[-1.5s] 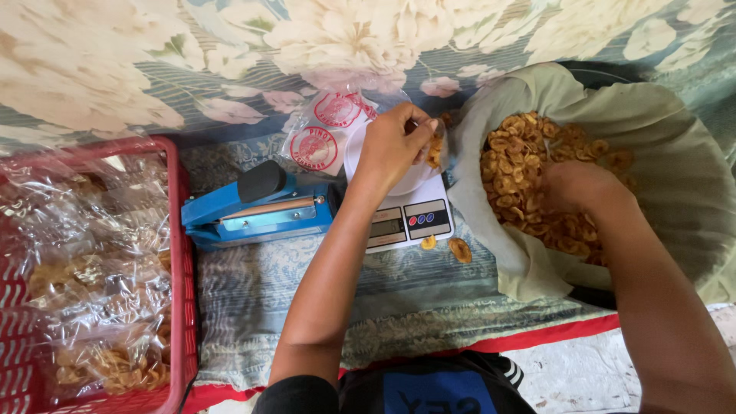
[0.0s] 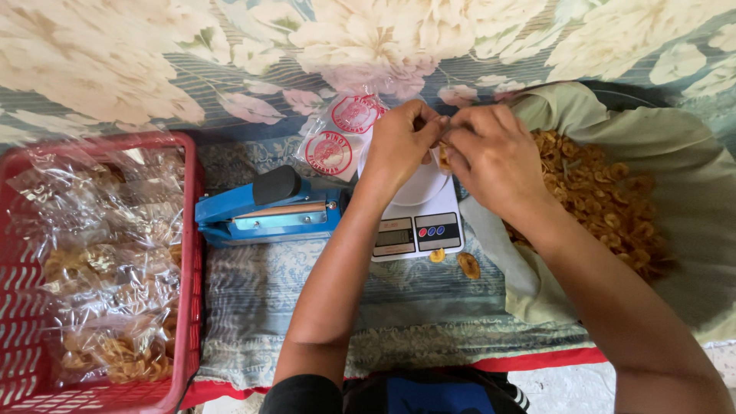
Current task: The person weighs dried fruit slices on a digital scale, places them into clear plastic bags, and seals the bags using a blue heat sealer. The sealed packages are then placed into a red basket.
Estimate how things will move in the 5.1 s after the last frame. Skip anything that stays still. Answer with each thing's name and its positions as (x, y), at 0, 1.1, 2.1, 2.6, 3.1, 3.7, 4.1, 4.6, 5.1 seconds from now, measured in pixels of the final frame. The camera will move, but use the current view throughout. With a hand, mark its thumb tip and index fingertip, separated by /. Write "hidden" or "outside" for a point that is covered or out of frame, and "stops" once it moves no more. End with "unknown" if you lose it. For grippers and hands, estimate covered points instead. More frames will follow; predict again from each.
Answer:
clear plastic bag of dried fruit slices: (438, 152) (413, 129) (409, 152) stops
left hand: (444, 121)/(437, 130) (402, 96)/(399, 100) (388, 159)/(386, 160) (378, 167)/(374, 153) (372, 168)/(374, 155) (376, 169)/(375, 155) (376, 169)/(376, 156) (378, 168)/(378, 155) (421, 223)/(400, 158)
right hand: (457, 153)/(452, 140) (433, 116)/(439, 117) (443, 196)/(439, 197) (486, 165)/(484, 152) (541, 178)/(537, 168) (526, 167)/(518, 148) (533, 183)/(530, 176) (546, 187)/(542, 180) (498, 185)/(495, 178)

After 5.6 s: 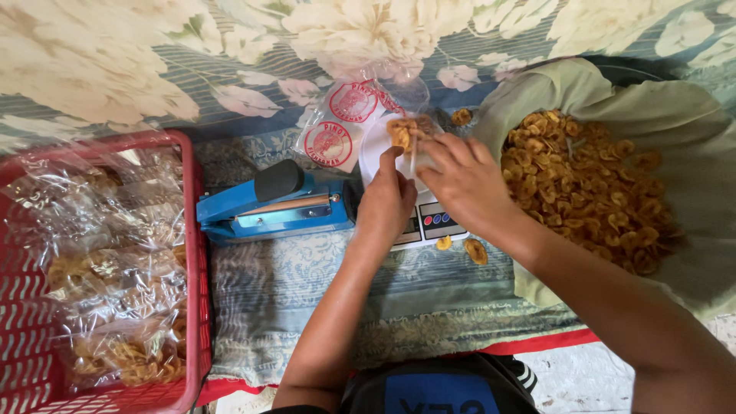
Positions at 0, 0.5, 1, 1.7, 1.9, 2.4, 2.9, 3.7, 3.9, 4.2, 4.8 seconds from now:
clear plastic bag of dried fruit slices: (408, 137) (414, 145) (413, 141) (416, 140) (414, 135) (426, 133) (413, 131) (448, 135) (444, 136) (432, 132) (426, 153)
left hand: (409, 185)/(396, 149) (398, 157)/(380, 134) (370, 160)/(360, 138) (419, 191)/(386, 144) (395, 159)/(391, 143) (397, 100)/(394, 99) (386, 104)/(385, 107) (442, 151)/(440, 114) (434, 137)/(433, 122) (426, 130)/(426, 111) (395, 136)/(408, 127)
right hand: (432, 183)/(426, 173) (492, 162)/(486, 152) (518, 151)/(520, 141) (452, 218)/(442, 198) (455, 182)/(448, 169) (469, 121)/(466, 117) (460, 109)/(456, 110) (494, 84)/(488, 74) (520, 57)/(521, 29) (457, 108)/(452, 102) (470, 110)/(457, 99)

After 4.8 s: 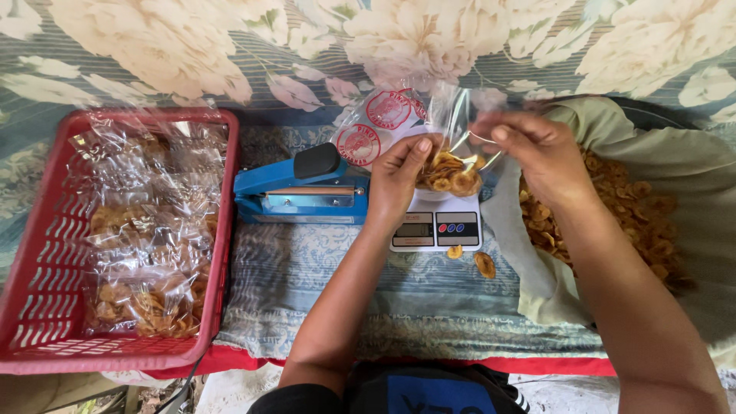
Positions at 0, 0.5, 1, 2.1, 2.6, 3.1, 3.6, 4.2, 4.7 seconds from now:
clear plastic bag of dried fruit slices: (453, 162) (428, 180) (379, 123) (300, 200) (299, 201) (300, 199) stops
left hand: (425, 143)/(438, 138) (418, 150)/(422, 144) (369, 211)/(348, 185) (285, 204)/(300, 208) (281, 208)/(292, 211) (300, 207)/(313, 209) (296, 206)/(311, 208) (297, 206)/(313, 209) (300, 209)/(316, 215)
right hand: (500, 129)/(489, 117) (471, 167)/(462, 147) (387, 104)/(384, 97) (342, 211)/(311, 206) (352, 214)/(318, 200) (358, 220)/(321, 210) (354, 136)/(343, 128) (358, 203)/(338, 185) (280, 140)/(262, 123)

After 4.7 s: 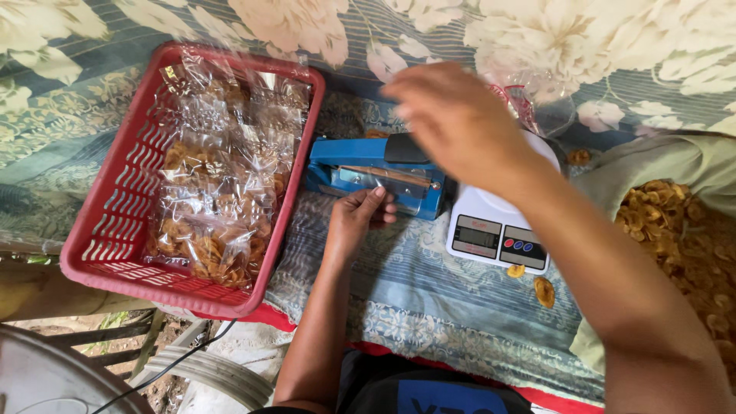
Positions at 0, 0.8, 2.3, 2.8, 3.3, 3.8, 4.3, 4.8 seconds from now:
right hand: (405, 118)/(392, 95) (378, 161)/(373, 142) (411, 199)/(395, 164) (416, 250)/(396, 219) (351, 235)/(350, 181) (360, 246)/(346, 206) (340, 124)/(340, 105) (367, 144)/(364, 127)

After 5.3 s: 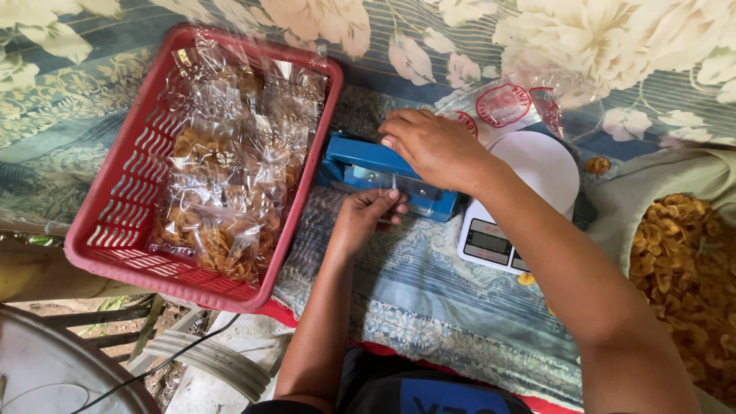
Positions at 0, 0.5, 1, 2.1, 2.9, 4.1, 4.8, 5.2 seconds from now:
clear plastic bag of dried fruit slices: (398, 179) (395, 178) (390, 166) stops
right hand: (387, 143)/(386, 132) (390, 143)/(387, 135) (406, 142)/(387, 123) stops

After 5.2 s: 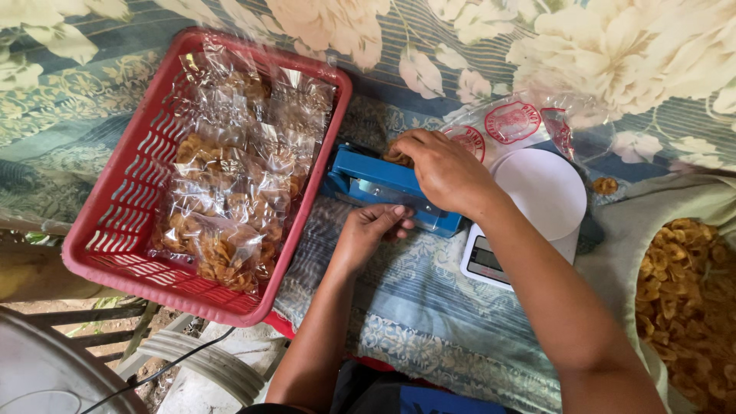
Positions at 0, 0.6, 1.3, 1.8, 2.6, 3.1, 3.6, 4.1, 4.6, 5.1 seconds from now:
clear plastic bag of dried fruit slices: (398, 182) (398, 182) (397, 182) (399, 180) (410, 191) (409, 192) (406, 192) (404, 188) (404, 186) (410, 188)
left hand: (398, 209)/(409, 213) (398, 209)/(408, 216) (399, 210)/(410, 217) (402, 208)/(414, 214) (413, 201)/(426, 206) (415, 209)/(424, 216) (413, 208)/(422, 217) (413, 206)/(422, 214) stops
right hand: (420, 163)/(395, 156) (422, 164)/(402, 148) (419, 163)/(400, 144) (420, 161)/(405, 146) (419, 145)/(406, 132) (419, 150)/(409, 137) (421, 159)/(409, 147) (422, 161)/(405, 150) (420, 154)/(404, 146) (450, 168)/(450, 158)

